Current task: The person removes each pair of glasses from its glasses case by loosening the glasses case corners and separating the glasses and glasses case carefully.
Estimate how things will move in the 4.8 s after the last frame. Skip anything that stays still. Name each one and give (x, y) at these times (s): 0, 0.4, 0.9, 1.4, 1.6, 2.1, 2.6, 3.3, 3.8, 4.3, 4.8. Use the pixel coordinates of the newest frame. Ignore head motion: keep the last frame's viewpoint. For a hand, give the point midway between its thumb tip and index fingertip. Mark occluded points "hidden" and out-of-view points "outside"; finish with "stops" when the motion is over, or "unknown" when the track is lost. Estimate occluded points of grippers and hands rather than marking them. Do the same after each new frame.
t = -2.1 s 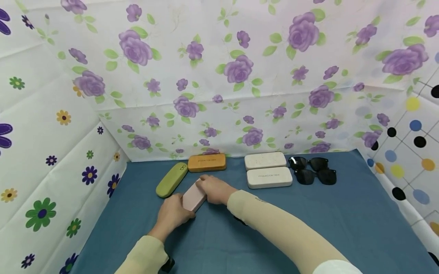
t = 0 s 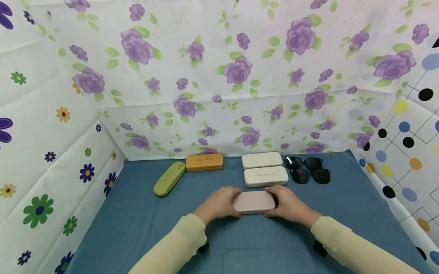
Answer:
left hand: (239, 201) (233, 201) (233, 201) (233, 200) (233, 198) (232, 194) (231, 191) (231, 186) (229, 184) (221, 190) (226, 197)

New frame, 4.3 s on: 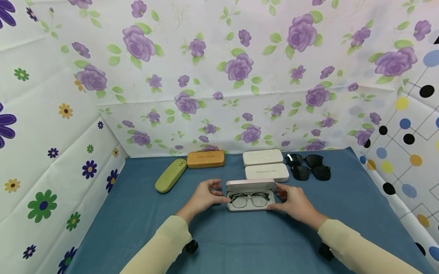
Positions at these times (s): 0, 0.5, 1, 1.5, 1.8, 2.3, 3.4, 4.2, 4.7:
left hand: (222, 187) (227, 194) (229, 197) stops
right hand: (266, 192) (261, 193) (253, 196) stops

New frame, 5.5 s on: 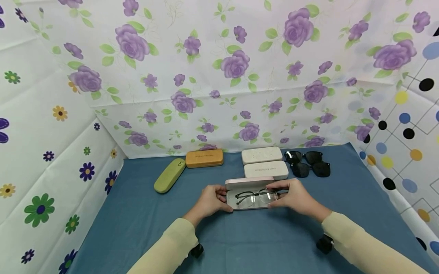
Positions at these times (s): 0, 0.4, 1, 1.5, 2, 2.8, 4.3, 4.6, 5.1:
clear-lens eyeglasses: (257, 197) (274, 182) (310, 169) (320, 177) (321, 181) (317, 179) (316, 183) stops
left hand: (228, 198) (228, 198) (228, 198) (228, 197) (228, 198) (228, 198) (228, 197) (227, 188) (221, 172)
right hand: (264, 195) (281, 183) (315, 171) (325, 176) (326, 180) (321, 179) (318, 169) (309, 158) (277, 165)

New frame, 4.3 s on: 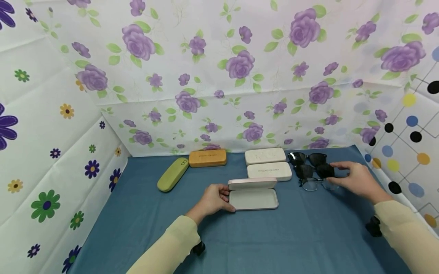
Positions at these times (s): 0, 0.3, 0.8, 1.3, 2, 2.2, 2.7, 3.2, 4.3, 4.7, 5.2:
left hand: (231, 197) (230, 188) (224, 172) (228, 177) (230, 178) (230, 178) (231, 181) (231, 181) (232, 182) (231, 183) (231, 186)
right hand: (322, 171) (313, 160) (280, 166) (271, 174) (264, 178) (264, 178) (264, 179) (264, 179) (265, 181) stops

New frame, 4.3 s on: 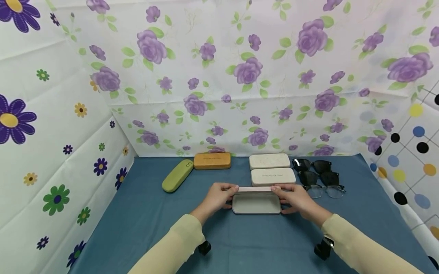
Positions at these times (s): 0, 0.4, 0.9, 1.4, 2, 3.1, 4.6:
pink glasses case: (257, 200) (255, 201) (256, 201) (256, 202) (256, 203) (270, 198) (285, 195)
left hand: (236, 185) (235, 186) (235, 189) (235, 194) (236, 198) (250, 195) (218, 164)
right hand: (269, 185) (270, 185) (270, 188) (270, 193) (269, 199) (282, 195) (247, 163)

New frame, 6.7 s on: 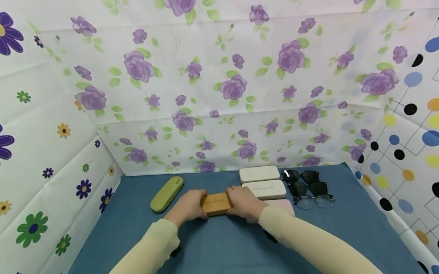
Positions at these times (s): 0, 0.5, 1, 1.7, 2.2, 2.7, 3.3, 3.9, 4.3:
orange glasses case: (216, 204) (224, 213) (217, 215) (212, 208) stops
left hand: (207, 203) (212, 214) (205, 216) (202, 207) (197, 208) (197, 207) (196, 203) (195, 198) (195, 195)
right hand: (223, 200) (229, 210) (225, 213) (224, 207) stops

